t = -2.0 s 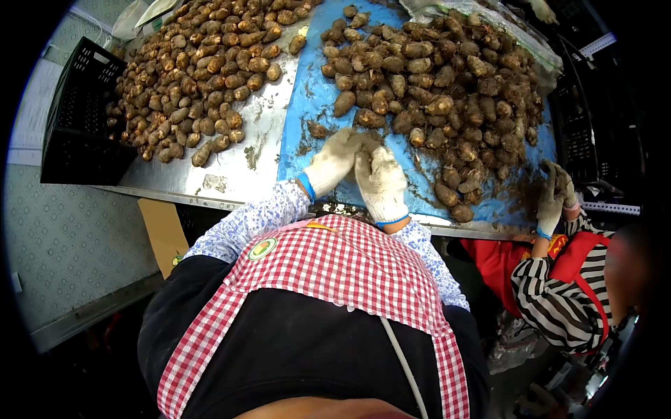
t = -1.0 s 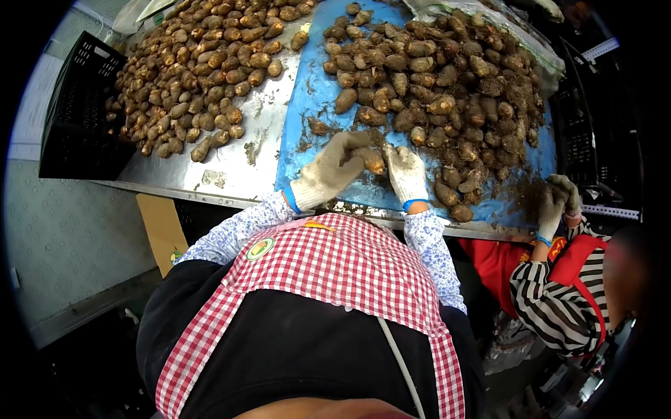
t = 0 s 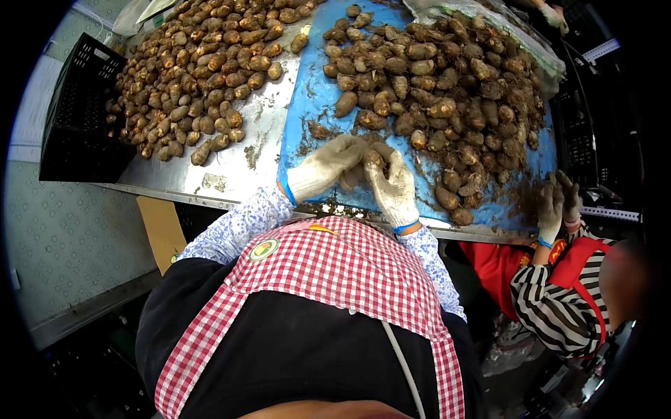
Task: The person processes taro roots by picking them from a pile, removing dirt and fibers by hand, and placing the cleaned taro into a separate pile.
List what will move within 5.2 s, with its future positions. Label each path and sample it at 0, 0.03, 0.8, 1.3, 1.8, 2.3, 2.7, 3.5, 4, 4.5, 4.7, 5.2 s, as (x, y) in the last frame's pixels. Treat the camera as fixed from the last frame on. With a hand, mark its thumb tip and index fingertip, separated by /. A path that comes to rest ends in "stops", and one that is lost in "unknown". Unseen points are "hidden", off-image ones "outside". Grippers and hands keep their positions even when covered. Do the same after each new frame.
left hand: (360, 149)/(369, 155) (361, 148)/(368, 152) (359, 152)/(359, 140) (358, 140)/(365, 136) (350, 158)/(366, 149) (365, 165)/(379, 152) (355, 163)/(366, 143) (360, 159)/(371, 141) (350, 154)/(364, 147) (357, 165)/(370, 158) (358, 161)/(370, 155) (363, 164)/(367, 155)
right hand: (373, 163)/(376, 148) (372, 162)/(376, 146) (365, 162)/(363, 150) (372, 158)/(377, 145) (367, 175)/(369, 150) (371, 176)/(369, 152) (372, 172)/(371, 148) (374, 173)/(379, 144) (366, 178)/(373, 148) (369, 176)/(369, 150) stops

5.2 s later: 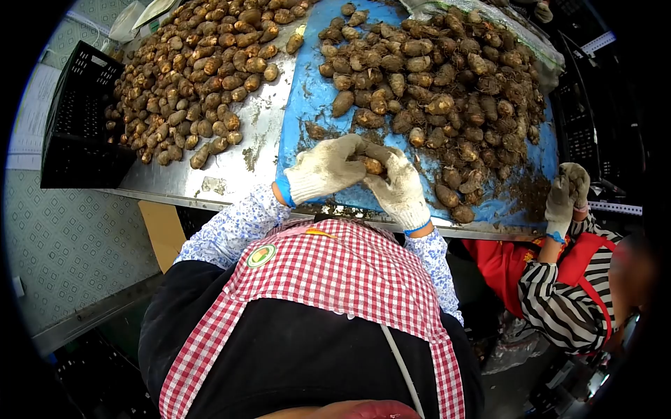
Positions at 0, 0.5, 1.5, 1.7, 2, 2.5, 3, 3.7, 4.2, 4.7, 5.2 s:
round rough muddy taro: hidden hidden hidden hidden hidden (328, 125) (386, 145) (600, 133) hidden hidden hidden
left hand: (359, 164)/(364, 154) (356, 155)/(367, 148) (344, 151)/(348, 140) (341, 148)/(341, 141) (311, 157)/(316, 136) (327, 134)/(328, 115) (348, 146)/(348, 105) (344, 158)/(351, 150) (348, 159)/(354, 150) (342, 157)/(340, 156) (349, 103)/(335, 96)
right hand: (368, 172)/(373, 148) (379, 171)/(384, 145) (576, 113)/(565, 103) (452, 117)/(446, 107) (373, 160)/(384, 166) (376, 150)/(370, 141) (385, 156)/(389, 130) (611, 131)/(612, 132) (594, 126)/(592, 118) (435, 130)/(427, 125) (373, 147)/(367, 146)

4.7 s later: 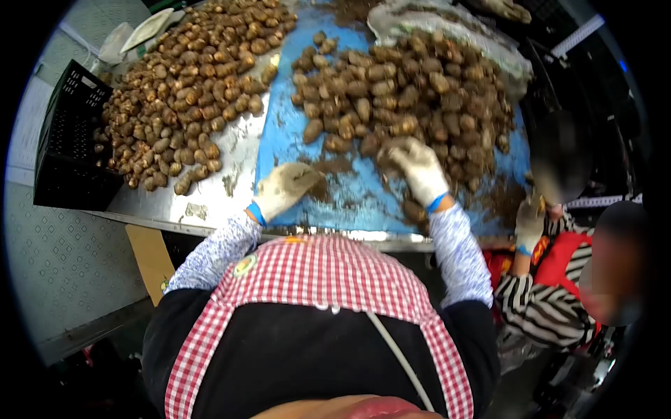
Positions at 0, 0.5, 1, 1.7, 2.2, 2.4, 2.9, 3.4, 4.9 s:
elongated brown taro with pale tip: (312, 131) (315, 129) (317, 165) (317, 169) (316, 172) (316, 173) (317, 165) (314, 171) (301, 157)
left hand: (310, 182)/(309, 181) (318, 131)/(304, 124) (315, 176)/(320, 153) (323, 177)/(318, 166) (318, 159)/(308, 155) (305, 179)/(312, 161) (307, 150)/(315, 135) (309, 148)/(330, 166) (282, 144)/(308, 138)
right hand: (394, 151)/(387, 147) (339, 171)/(334, 170) (311, 173)/(311, 149) (311, 172)/(314, 153) (319, 164)/(318, 156) (325, 162)/(327, 163) (324, 180)/(320, 172) (324, 165)/(324, 152) (339, 168)/(347, 172)

